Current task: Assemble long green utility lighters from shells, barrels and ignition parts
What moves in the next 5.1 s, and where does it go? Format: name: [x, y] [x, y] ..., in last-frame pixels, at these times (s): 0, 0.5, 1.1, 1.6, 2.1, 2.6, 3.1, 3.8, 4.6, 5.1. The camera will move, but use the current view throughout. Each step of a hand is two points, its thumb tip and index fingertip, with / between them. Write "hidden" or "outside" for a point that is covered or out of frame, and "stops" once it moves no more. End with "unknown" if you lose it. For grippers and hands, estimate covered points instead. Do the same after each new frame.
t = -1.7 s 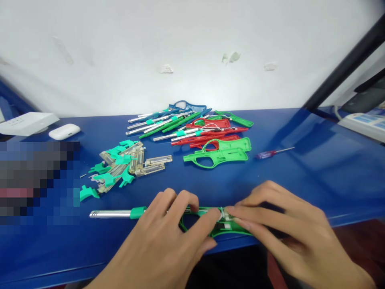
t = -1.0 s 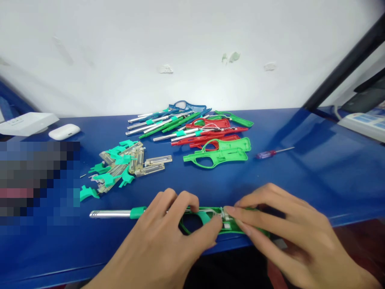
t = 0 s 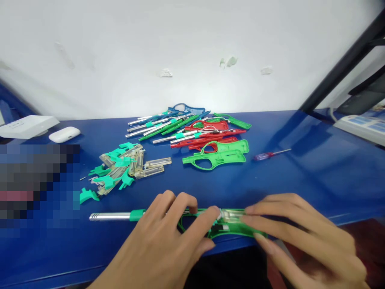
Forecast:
left hand: [208, 231]/[216, 211] [208, 229]/[217, 218] [208, 231]/[214, 221] [212, 231]/[214, 219] [207, 231]/[214, 218] [198, 228]/[216, 221] [192, 230]/[217, 218] [180, 227]/[216, 218] [186, 229]/[220, 217] [197, 229]/[218, 216]
right hand: [261, 231]/[245, 226] [259, 224]/[241, 221] [252, 223]/[238, 216] [254, 224]/[239, 218] [255, 222]/[239, 217] [250, 221]/[238, 215] [254, 227]/[230, 214] [245, 208]/[243, 204] [248, 204]/[245, 196] [241, 240]/[236, 221]

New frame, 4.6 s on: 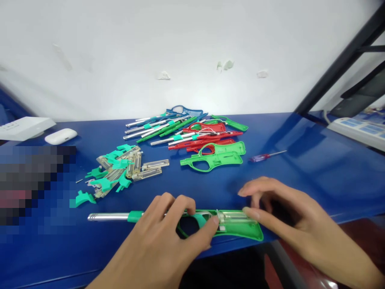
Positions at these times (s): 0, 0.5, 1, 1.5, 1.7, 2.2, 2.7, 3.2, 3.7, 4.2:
left hand: [184, 231]/[217, 219] [194, 231]/[215, 218] [202, 236]/[206, 214] [205, 233]/[204, 221] [206, 233]/[206, 220] [205, 233]/[204, 219] [205, 232]/[204, 219] [204, 230]/[203, 219] [205, 234]/[203, 222] [204, 232]/[204, 220]
right hand: [244, 205]/[241, 198] [237, 241]/[232, 222] [228, 244]/[216, 214] [226, 231]/[212, 215] [227, 231]/[212, 215] [232, 229]/[213, 216] [231, 228]/[214, 215] [230, 233]/[220, 225] [232, 229]/[219, 220] [232, 228]/[219, 221]

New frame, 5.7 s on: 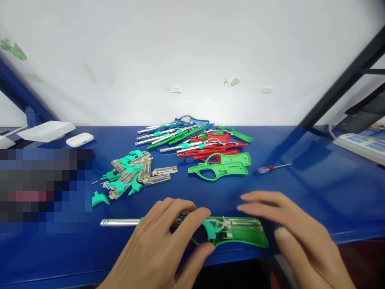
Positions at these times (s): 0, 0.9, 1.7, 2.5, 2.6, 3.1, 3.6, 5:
green lighter half shell: [230, 159] [230, 159] [252, 147] [235, 227] [234, 223] [231, 225] [221, 230] [219, 227]
green lighter half shell: [221, 170] [223, 181] stops
left hand: [202, 233]/[210, 212] [174, 204]/[185, 194] [172, 205]/[185, 196] [172, 215]/[184, 205] [175, 214]/[187, 201] [173, 215]/[190, 211] [172, 218]/[186, 221] [172, 220]/[186, 222]
right hand: [267, 228]/[242, 211] [241, 181]/[229, 176] [256, 161]/[251, 157] [244, 246]/[228, 205] [244, 246]/[226, 203] [237, 241]/[227, 210] [222, 242]/[219, 216] [221, 234]/[216, 209]

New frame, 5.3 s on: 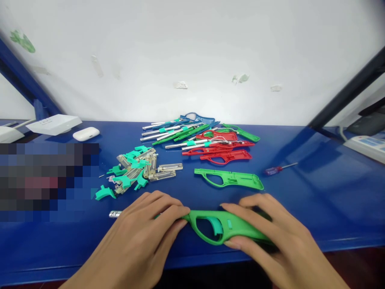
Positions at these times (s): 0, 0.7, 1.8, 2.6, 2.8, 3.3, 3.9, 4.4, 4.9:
green lighter body with metal barrel: [203, 223] [202, 223] [202, 222] [205, 219] [205, 216] [206, 219] [207, 225] [209, 226] [212, 228]
green lighter half shell: [227, 226] [226, 224] [226, 223] [231, 224] [229, 225] [229, 229] [229, 236] [229, 238] [226, 240]
left hand: [179, 215]/[193, 218] [178, 216]/[193, 220] [180, 218]/[191, 220] [190, 219]/[194, 218] [194, 224]/[201, 216] [186, 224]/[202, 211] [189, 233]/[210, 221] [182, 232]/[209, 227] [202, 240]/[212, 222]
right hand: [230, 235]/[223, 208] [227, 233]/[220, 207] [224, 234]/[217, 207] [228, 230]/[229, 211] [234, 226]/[233, 212] [234, 227]/[233, 219] [236, 233]/[228, 217] [238, 236]/[227, 228] [240, 237]/[226, 229]

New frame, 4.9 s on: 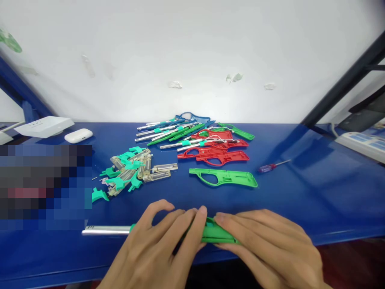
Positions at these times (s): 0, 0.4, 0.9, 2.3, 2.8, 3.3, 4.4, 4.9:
green lighter body with metal barrel: [205, 227] [204, 230] [207, 231] [205, 228] [206, 228] [212, 233] [209, 230] [211, 227]
green lighter half shell: [218, 238] [220, 242] [222, 242] [224, 244] [222, 245] [225, 248] [221, 248] [226, 238]
left hand: [194, 240]/[205, 222] [187, 232]/[205, 228] [187, 242]/[206, 225] unknown
right hand: [232, 235]/[219, 227] [230, 234]/[220, 226] [226, 237]/[216, 227] [232, 244]/[223, 230] [235, 250]/[224, 233] [234, 245]/[223, 234] [247, 252]/[224, 238] [228, 238]/[219, 222]

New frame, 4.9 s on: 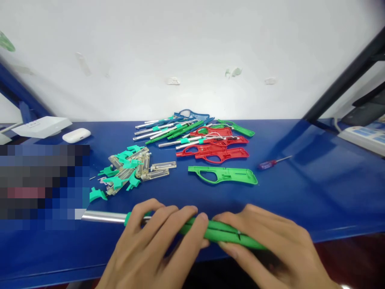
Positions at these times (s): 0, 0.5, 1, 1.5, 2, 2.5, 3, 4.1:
green lighter body with metal barrel: [209, 226] [196, 221] [186, 223] [186, 219] stops
green lighter half shell: [224, 236] [218, 216] [215, 216] [231, 198] [226, 202] [225, 202] [224, 203] [222, 204]
left hand: [191, 234]/[207, 218] [187, 210]/[198, 196] [161, 219]/[187, 197] [171, 218]/[183, 210] [177, 220]/[187, 219] [176, 219]/[187, 219] [189, 228]/[189, 218] [188, 223]/[188, 215]
right hand: [226, 237]/[217, 220] [206, 238]/[205, 195] [213, 226]/[203, 208] [244, 197]/[228, 188] [233, 201]/[221, 194] [230, 204]/[220, 194] [229, 203]/[219, 193] [228, 208]/[219, 196]

